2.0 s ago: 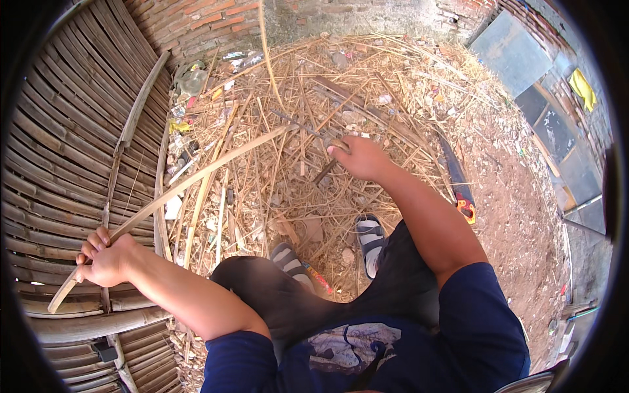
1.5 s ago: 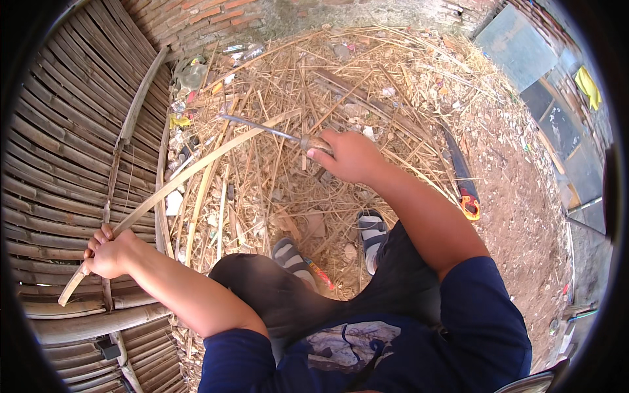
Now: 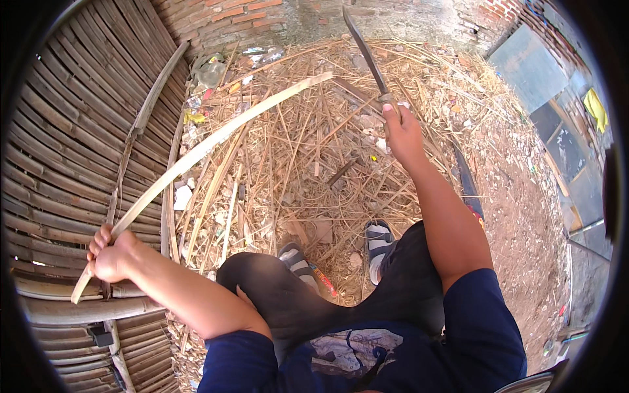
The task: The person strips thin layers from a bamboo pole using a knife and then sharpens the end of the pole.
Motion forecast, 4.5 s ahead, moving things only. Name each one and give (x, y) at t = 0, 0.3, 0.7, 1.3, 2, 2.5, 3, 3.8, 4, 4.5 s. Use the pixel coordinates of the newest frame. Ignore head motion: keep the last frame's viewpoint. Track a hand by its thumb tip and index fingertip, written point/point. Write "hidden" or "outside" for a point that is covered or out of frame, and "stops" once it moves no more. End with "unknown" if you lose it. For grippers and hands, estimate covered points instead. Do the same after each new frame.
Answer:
long flat bamboo strip: (199, 152) (203, 168) (194, 179) (213, 191) (348, 73) (306, 127) (266, 233) (273, 245) (286, 254) (289, 235)
machete with wooden handle: (371, 64) (252, 142) (319, 99) (260, 153) (392, 53) (309, 177) (274, 269) (280, 191) (281, 247) (313, 144)
left hand: (87, 258)/(90, 254) (93, 233)/(102, 224) (85, 245)/(99, 230) (97, 190)/(124, 167) (359, 167)/(357, 161) (272, 229)/(277, 251) (269, 341)/(269, 351) (267, 346)/(264, 356) (270, 350)/(266, 358) (268, 353)/(264, 360)
right hand: (384, 108)/(387, 117) (317, 177)/(326, 160) (353, 136)/(361, 134) (316, 208)/(310, 183) (369, 120)/(374, 114) (372, 193)/(380, 169) (323, 255)/(331, 230) (328, 208)/(343, 191) (332, 238)/(336, 214) (350, 167)/(362, 160)

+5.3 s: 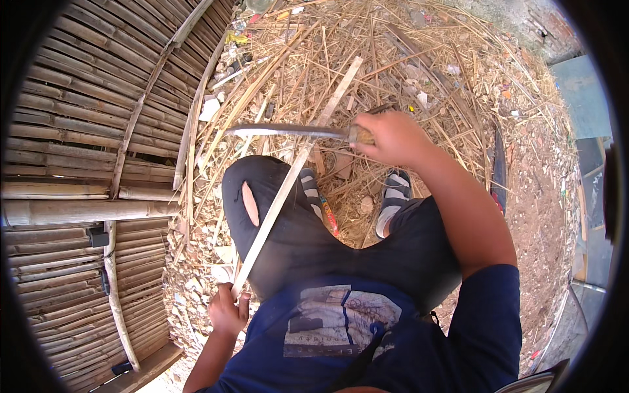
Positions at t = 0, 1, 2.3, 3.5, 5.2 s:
long flat bamboo strip: (296, 170) (303, 162) (302, 161) (309, 141) (253, 83)
machete with wooden handle: (305, 131) (342, 84) (302, 128) (333, 59) (408, 63)
left hand: (244, 292)/(232, 287) (252, 280)/(247, 292) (246, 281)/(245, 295) (234, 275)/(233, 278) unknown
right hand: (357, 147)/(362, 130) (378, 123)/(376, 111) (356, 146)/(354, 132) (360, 124)/(363, 114) (395, 85)/(399, 96)

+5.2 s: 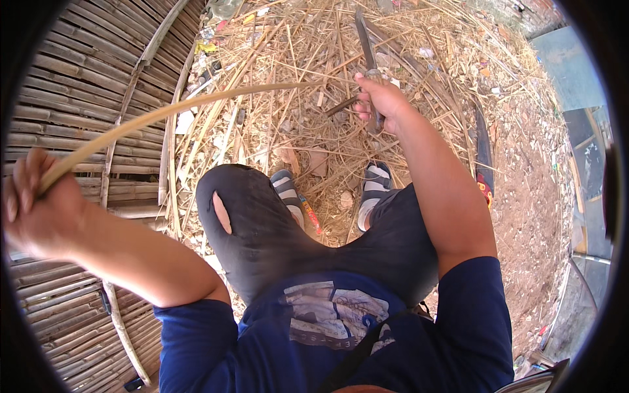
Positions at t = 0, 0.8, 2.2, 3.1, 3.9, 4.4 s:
long flat bamboo strip: (197, 101) (167, 103) (191, 101) (190, 111) hidden hidden
machete with wooden handle: (368, 51) (264, 86) (240, 108) (223, 120) (268, 126) (292, 130)
right hand: (356, 76)/(363, 86) (284, 119)/(299, 114) (273, 153)/(282, 140) (267, 161)/(272, 142) (309, 153)/(317, 142) (302, 163)/(310, 148)

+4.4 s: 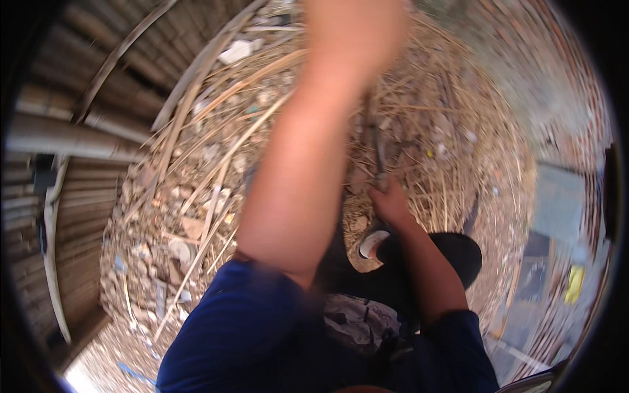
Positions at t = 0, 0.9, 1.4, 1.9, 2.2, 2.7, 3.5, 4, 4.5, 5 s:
long flat bamboo strip: hidden (397, 96) (406, 106) (393, 102) (382, 98) (389, 102) (413, 113) (555, 236) (540, 326) (515, 301)
machete with wooden handle: (377, 149) (361, 126) (359, 136) (344, 110) (364, 132) (365, 136) (381, 122) (524, 174) (539, 189) (535, 197)
right hand: (374, 186)/(382, 176) (360, 179)/(368, 165) (357, 183)/(366, 170) (351, 175)/(358, 167) (358, 178)/(364, 170) (358, 176)/(365, 171) (365, 167)/(367, 169) (488, 202)/(484, 194) (504, 206)/(500, 192) (502, 217)/(499, 198)

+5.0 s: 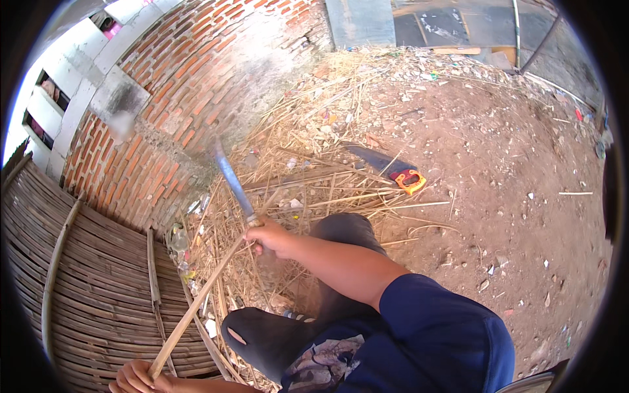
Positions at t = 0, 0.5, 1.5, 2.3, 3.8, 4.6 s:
long flat bamboo strip: (204, 292) (220, 271) (229, 277) (256, 309) (254, 307) (256, 304)
machete with wooden handle: (236, 187) (248, 183) (209, 271) (228, 258) (239, 280) (235, 300)
left hand: outside (155, 363)/(161, 353) (258, 362)/(272, 367) outside outside outside
right hand: (242, 235)/(245, 226) (240, 227)/(246, 223) (242, 261)/(240, 254) (260, 251)/(257, 249) (263, 262)/(259, 260) (260, 273)/(253, 272)

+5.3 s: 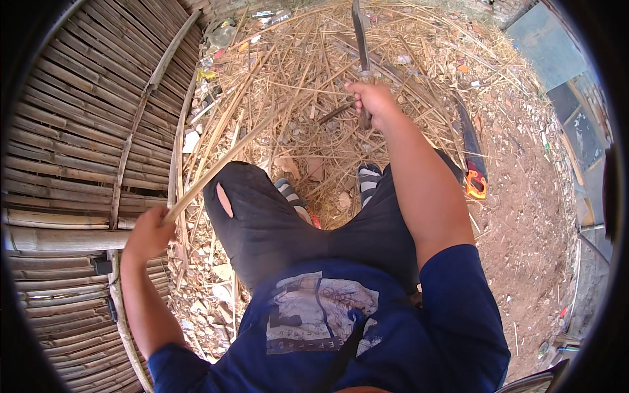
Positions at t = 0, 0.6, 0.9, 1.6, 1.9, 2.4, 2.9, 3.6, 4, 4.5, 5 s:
long flat bamboo strip: (234, 150) (231, 119) (227, 104) (198, 103) (186, 112) (187, 115) (194, 109) (194, 110) (198, 107) (202, 108) (201, 116)
machete with wooden handle: (362, 44) (349, 44) (326, 54) (259, 106) (210, 116) (217, 124) (224, 120) (210, 125) (229, 117) (226, 120) (226, 126)
left hand: (170, 223)/(170, 216) (165, 119)/(161, 86) (157, 61)/(165, 59) (105, 91)/(129, 83) (106, 110)/(121, 104) (106, 115)/(121, 105) (107, 111)/(125, 98) (105, 112)/(124, 97) (105, 106)/(126, 93) (105, 106)/(127, 94) (100, 121)/(120, 105)
right hand: (346, 87)/(356, 90) (339, 87)/(350, 87) (326, 102)/(336, 100) (281, 143)/(295, 137) (229, 153)/(243, 144) (237, 156)/(247, 147) (251, 154)/(257, 141) (246, 158)/(251, 142) (252, 153)/(258, 142) (251, 155)/(256, 143) (250, 162)/(255, 149)

